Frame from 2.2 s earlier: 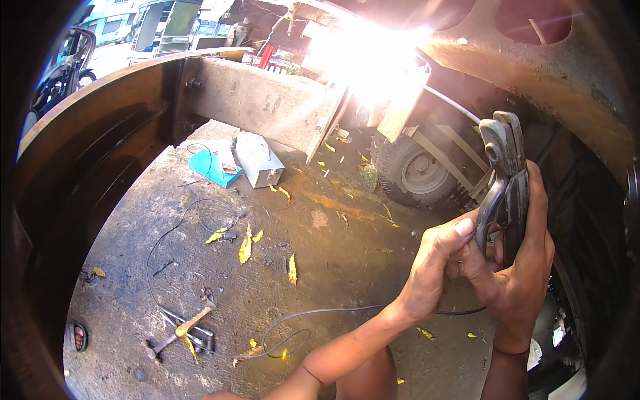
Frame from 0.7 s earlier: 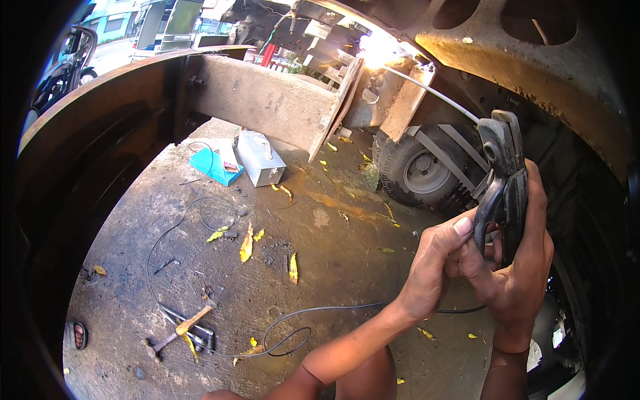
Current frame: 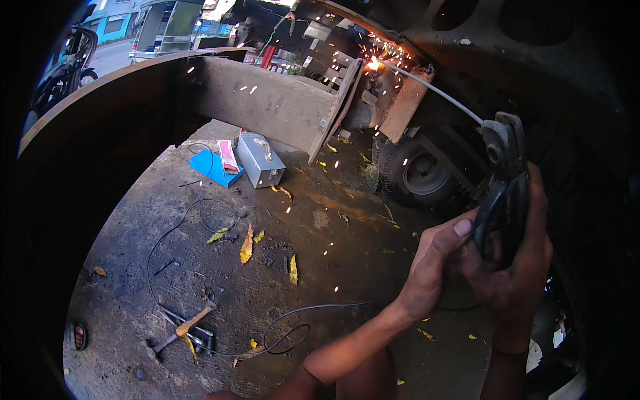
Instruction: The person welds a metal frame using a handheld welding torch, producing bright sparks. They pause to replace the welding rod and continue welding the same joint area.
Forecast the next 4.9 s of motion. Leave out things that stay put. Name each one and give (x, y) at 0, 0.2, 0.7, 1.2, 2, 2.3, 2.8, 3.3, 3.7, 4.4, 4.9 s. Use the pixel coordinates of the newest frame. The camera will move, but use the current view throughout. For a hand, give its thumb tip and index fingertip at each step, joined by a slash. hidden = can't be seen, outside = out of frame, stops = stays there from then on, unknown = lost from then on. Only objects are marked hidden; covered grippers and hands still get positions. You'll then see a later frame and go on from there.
black electrode holder with welding rod: (505, 186) (505, 186) (502, 186) (501, 185) (498, 181) (498, 180) (500, 178) (499, 176) (498, 176) (498, 208) (483, 207)
left hand: (457, 215)/(496, 214) (457, 216)/(496, 214) (456, 214)/(494, 212) (454, 219)/(486, 210) (450, 212)/(489, 209) (451, 211)/(491, 213) (453, 210)/(493, 209) (451, 205)/(490, 213) (448, 207)/(488, 206) (451, 232)/(481, 220) (434, 231)/(460, 228)
right hand: (468, 239)/(524, 163) (466, 238)/(522, 164) (464, 237)/(520, 162) (462, 238)/(518, 162) (461, 235)/(514, 158) (462, 234)/(516, 154) (467, 231)/(522, 152) (465, 226)/(517, 152) (463, 228)/(518, 152) (454, 252)/(513, 188) (445, 244)/(501, 183)

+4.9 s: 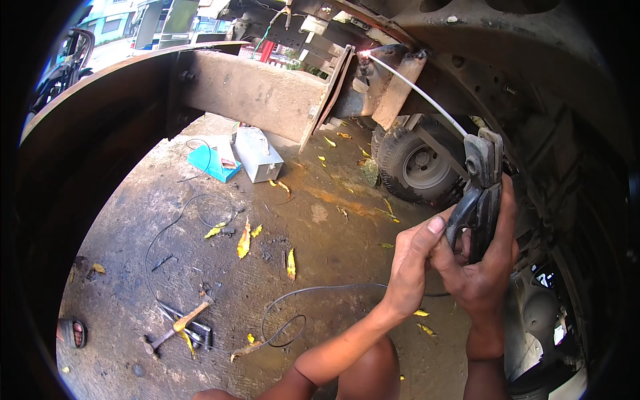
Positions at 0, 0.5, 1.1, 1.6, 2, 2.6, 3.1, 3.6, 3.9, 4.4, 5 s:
black electrode holder with welding rod: (480, 195) (475, 193) (489, 201) (472, 202) (466, 199) (467, 198) (469, 202) (464, 199) (463, 199) (470, 204) (460, 203)
left hand: (428, 220)/(456, 218) (424, 219)/(456, 213) (438, 221)/(469, 209) (424, 224)/(447, 216) (419, 220)/(445, 210) (415, 228)/(439, 213) (423, 222)/(447, 210) (419, 220)/(444, 209) (418, 220)/(445, 209) (424, 224)/(449, 213) (414, 224)/(441, 214)
right hand: (439, 234)/(498, 169) (435, 234)/(495, 166) (441, 237)/(503, 177) (430, 237)/(490, 177) (424, 239)/(486, 177) (424, 242)/(487, 179) (427, 238)/(486, 179) (424, 239)/(480, 180) (421, 240)/(481, 181) (427, 242)/(482, 185) (420, 237)/(480, 180)

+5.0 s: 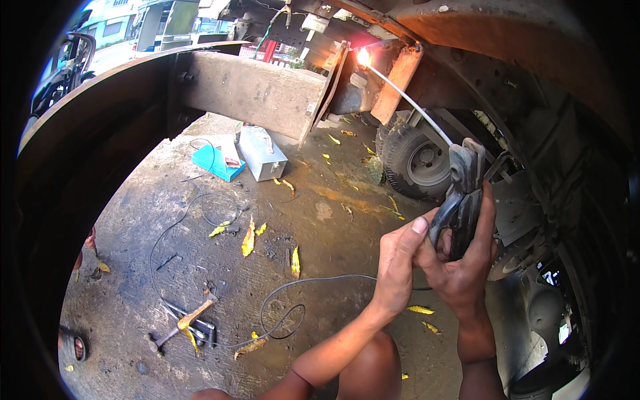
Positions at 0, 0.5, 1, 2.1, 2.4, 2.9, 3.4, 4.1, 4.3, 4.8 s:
black electrode holder with welding rod: (462, 198) (460, 197) (466, 201) (457, 198) (457, 199) (465, 203) (456, 201) (465, 210) (459, 198) (450, 205)
left hand: (415, 219)/(443, 209) (414, 218)/(445, 208) (419, 219)/(448, 211) (411, 219)/(438, 216) (409, 222)/(436, 217) (417, 220)/(446, 211) (408, 222)/(436, 215) (415, 226)/(440, 220) (411, 220)/(439, 214) (402, 223)/(431, 217)
right hand: (421, 233)/(482, 174) (418, 235)/(481, 173) (423, 235)/(484, 177) (416, 233)/(478, 175) (414, 240)/(477, 179) (419, 236)/(483, 180) (416, 234)/(474, 178) (417, 240)/(480, 186) (415, 232)/(475, 179) (410, 235)/(468, 183)

